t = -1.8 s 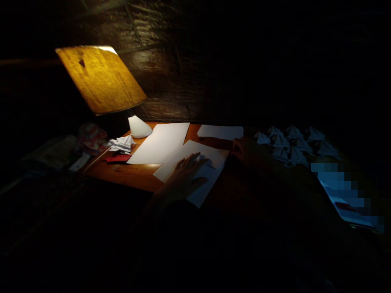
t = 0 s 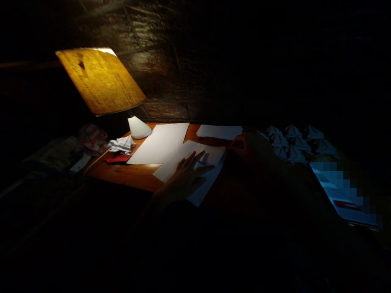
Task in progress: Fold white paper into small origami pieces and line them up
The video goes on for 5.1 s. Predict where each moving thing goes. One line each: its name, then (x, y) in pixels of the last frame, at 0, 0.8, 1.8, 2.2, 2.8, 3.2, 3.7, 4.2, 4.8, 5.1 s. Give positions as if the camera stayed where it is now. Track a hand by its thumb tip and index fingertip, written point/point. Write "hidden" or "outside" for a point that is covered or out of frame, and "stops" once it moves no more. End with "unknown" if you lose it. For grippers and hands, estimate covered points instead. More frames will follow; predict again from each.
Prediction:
pointed knife: (229, 146) (219, 153) hidden hidden hidden (222, 145) (227, 144) (228, 142) (221, 128) (219, 128)
white paper strip: (220, 131) (220, 131) (220, 131) (220, 131) (220, 131) (220, 131) (231, 129) stops
left hand: (202, 179)/(213, 168) (204, 177)/(206, 152) (204, 179)/(209, 163) stops
right hand: (231, 146)/(233, 147) (227, 156)/(227, 153) (229, 154)/(226, 152) (229, 153)/(224, 152) (229, 153)/(225, 151) (229, 150)/(227, 150) (231, 149)/(234, 149) (231, 145)/(233, 146) (227, 131)/(228, 130) (226, 132)/(228, 130)

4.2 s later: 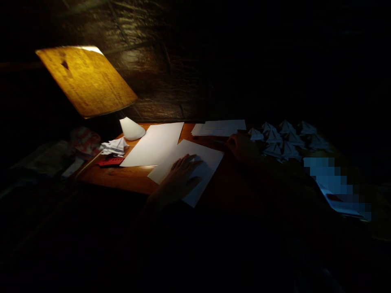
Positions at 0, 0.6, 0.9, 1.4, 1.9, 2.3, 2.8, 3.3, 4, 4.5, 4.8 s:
pointed knife: (222, 140) (216, 126) (214, 127) (218, 126) (210, 134) (209, 134) (214, 129) (217, 128) (216, 130) (216, 133) (215, 134)
white paper strip: (225, 127) (225, 124) (223, 126) (225, 126) (217, 128) (215, 129) stops
left hand: (200, 178)/(203, 163) (199, 178)/(203, 163) (199, 178)/(203, 162) (199, 178)/(203, 163) (199, 178)/(203, 163) (198, 178)/(203, 162) (199, 179)/(209, 167) (199, 186)/(210, 170) (200, 186)/(210, 169) (201, 186)/(207, 160) (202, 178)/(203, 165)
right hand: (226, 143)/(228, 144) (221, 129)/(223, 128) (221, 131)/(223, 128) (214, 134)/(225, 126) (217, 135)/(218, 136) (217, 136)/(217, 136) (221, 133)/(224, 128) (224, 133)/(225, 131) (223, 135)/(226, 133) (223, 137)/(225, 135) (222, 138)/(225, 137)

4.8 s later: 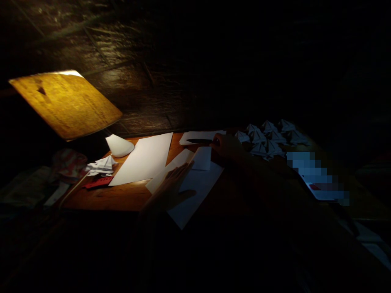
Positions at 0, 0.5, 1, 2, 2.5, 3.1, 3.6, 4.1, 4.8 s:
pointed knife: (204, 142) (212, 137) (214, 137) (226, 146) hidden hidden hidden hidden hidden
left hand: (195, 186)/(196, 173) (197, 186)/(195, 163) (196, 189)/(201, 182) (194, 191)/(205, 179) (197, 193)/(197, 167) (197, 182)/(196, 171) stops
right hand: (212, 144)/(214, 142) (218, 139)/(221, 139) (219, 139)/(223, 139) (228, 148)/(235, 150) (235, 150)/(235, 151) (228, 163)/(227, 161) (215, 160)/(217, 157) (224, 166)/(224, 164) (216, 162)/(215, 159)

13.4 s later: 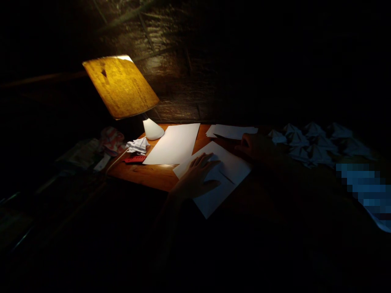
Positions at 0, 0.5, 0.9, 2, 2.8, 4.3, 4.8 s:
white paper sheet: (211, 177) (205, 176) (204, 174) (234, 174) (238, 177) stops
pointed knife: (231, 140) (228, 130) (229, 131) (253, 121) (253, 109) (254, 114) (273, 105)
white paper strip: hidden hidden hidden hidden (236, 147) (237, 150) (238, 132)
left hand: (218, 183)/(221, 163) (220, 184)/(221, 163) (221, 184)/(221, 163) (231, 161)/(233, 147) (230, 140)/(228, 138) (227, 137)/(227, 132) (224, 132)/(221, 128)
right hand: (235, 147)/(243, 147) (235, 132)/(238, 132) (236, 133)/(238, 132) (262, 125)/(262, 125) (263, 120)/(255, 132) (248, 139)/(260, 137) (259, 126)/(267, 130)

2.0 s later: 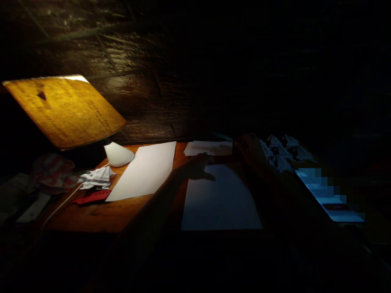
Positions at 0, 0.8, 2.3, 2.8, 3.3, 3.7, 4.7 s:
pointed knife: (229, 138) (227, 129) (229, 134) (244, 126) (236, 133) (232, 137) hidden
white paper strip: hidden (217, 165) (218, 168) (217, 150) (204, 142) (207, 146) (210, 147)
left hand: (214, 180)/(214, 164) (210, 159)/(208, 156) (207, 157)/(207, 151) (203, 151)/(200, 147) (190, 150)/(190, 141) (192, 150)/(190, 137) (197, 153)/(191, 142)
right hand: (236, 142)/(237, 141) (238, 140)/(232, 149) (227, 158)/(237, 154) (235, 145)/(242, 146) unknown

